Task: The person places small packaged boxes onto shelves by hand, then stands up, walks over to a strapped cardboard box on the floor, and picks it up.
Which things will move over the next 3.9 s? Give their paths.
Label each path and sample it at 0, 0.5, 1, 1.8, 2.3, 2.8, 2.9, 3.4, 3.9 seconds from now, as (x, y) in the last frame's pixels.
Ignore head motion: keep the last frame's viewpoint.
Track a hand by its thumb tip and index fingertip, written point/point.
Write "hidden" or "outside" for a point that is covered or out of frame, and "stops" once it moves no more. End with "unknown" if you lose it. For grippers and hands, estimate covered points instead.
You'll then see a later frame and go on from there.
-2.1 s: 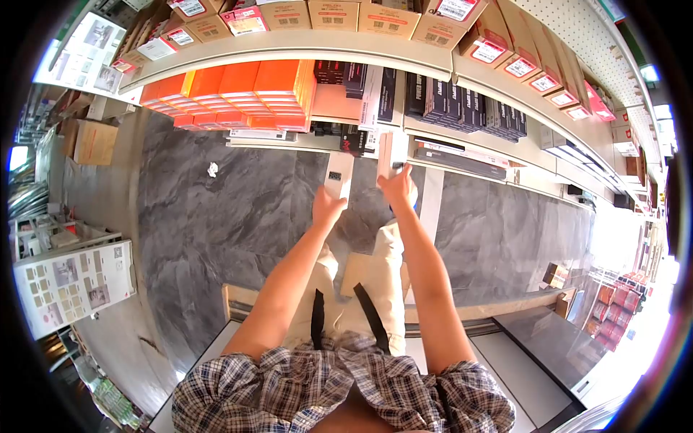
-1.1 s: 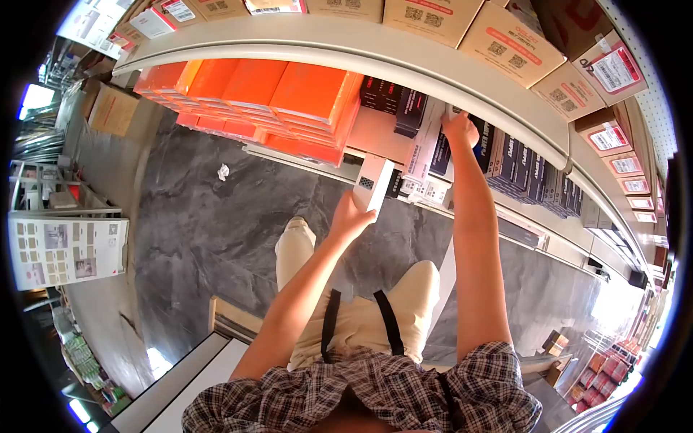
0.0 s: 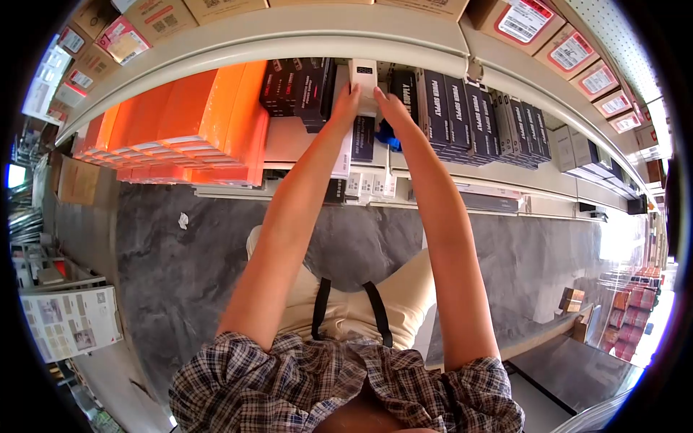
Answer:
small white box with black label: (363, 83) (371, 77) (374, 95) stops
crumpled blue cloth: (387, 135) (376, 132) (365, 196) (464, 324) (516, 362) (481, 384) (474, 391) (488, 398) (550, 371)
left hand: (359, 83)/(359, 80) (367, 89)/(360, 73) (362, 119)/(354, 114) (477, 322)/(479, 300) (486, 328)/(490, 317) (375, 374)/(380, 365) (356, 380)/(362, 372) (422, 380)/(427, 373) (574, 335)/(573, 332)
right hand: (373, 90)/(384, 97) (374, 84)/(372, 91) (374, 145)/(374, 151) (478, 298)/(478, 298) (530, 353)/(534, 343) (497, 372)/(504, 364) (488, 380)/(498, 371) (508, 385)/(512, 375) (563, 361)/(568, 353)

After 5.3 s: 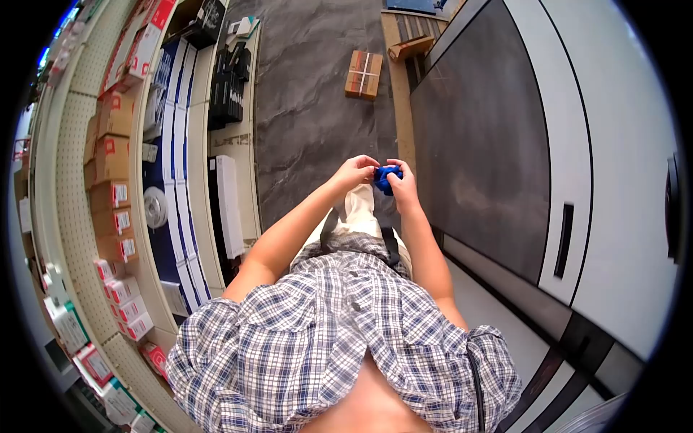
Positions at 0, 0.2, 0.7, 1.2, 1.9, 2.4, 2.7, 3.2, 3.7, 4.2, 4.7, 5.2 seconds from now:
crumpled blue cloth: (387, 179) (393, 136) (368, 71) (365, 70) (365, 78) (364, 78) (366, 80) (365, 83) (353, 68) (316, 124) (321, 263) (311, 355)
strapped cardboard box: (364, 75) (364, 75) (364, 75) (364, 75) (365, 74) (365, 73) (365, 75) (364, 78) (346, 49) (299, 123) (317, 277) (314, 360)
left hand: (375, 167)/(378, 165) (365, 119)/(369, 117) (338, 46)/(342, 45) (342, 59)/(344, 58) (359, 55)/(356, 53) (360, 55)/(357, 53) (358, 56)/(355, 54) (347, 61)/(344, 60) (335, 56)/(332, 51) (310, 136)/(296, 136) (330, 282)/(330, 281) (319, 367)/(320, 366)
right hand: (389, 174)/(388, 162) (398, 132)/(392, 121) (366, 61)/(366, 61) (368, 64)/(369, 61) (366, 73)/(370, 70) (365, 72)/(367, 74) (367, 74)/(367, 74) (366, 74)/(366, 76) (348, 57)/(349, 59) (299, 124)/(300, 124) (320, 280)/(317, 275) (312, 365)/(313, 361)

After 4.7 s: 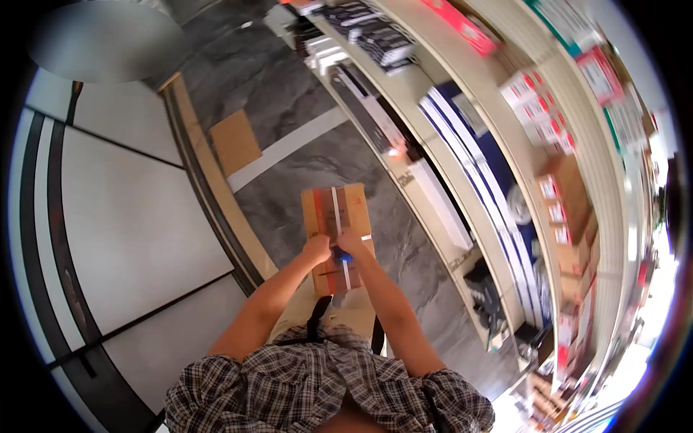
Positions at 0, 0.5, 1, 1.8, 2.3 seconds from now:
crumpled blue cloth: (342, 254) (295, 144) (278, 81) (265, 93) (259, 129)
strapped cardboard box: (339, 237) (284, 131) (270, 69) (261, 86) (256, 123)
left hand: (326, 252)/(326, 249) (278, 139)/(277, 140) (265, 78)/(265, 79) (260, 96)/(262, 97) (258, 135)/(258, 136)
right hand: (334, 237)/(339, 237) (287, 131)/(288, 134) (273, 71)/(275, 74) (263, 87)/(265, 90) (257, 126)/(259, 126)

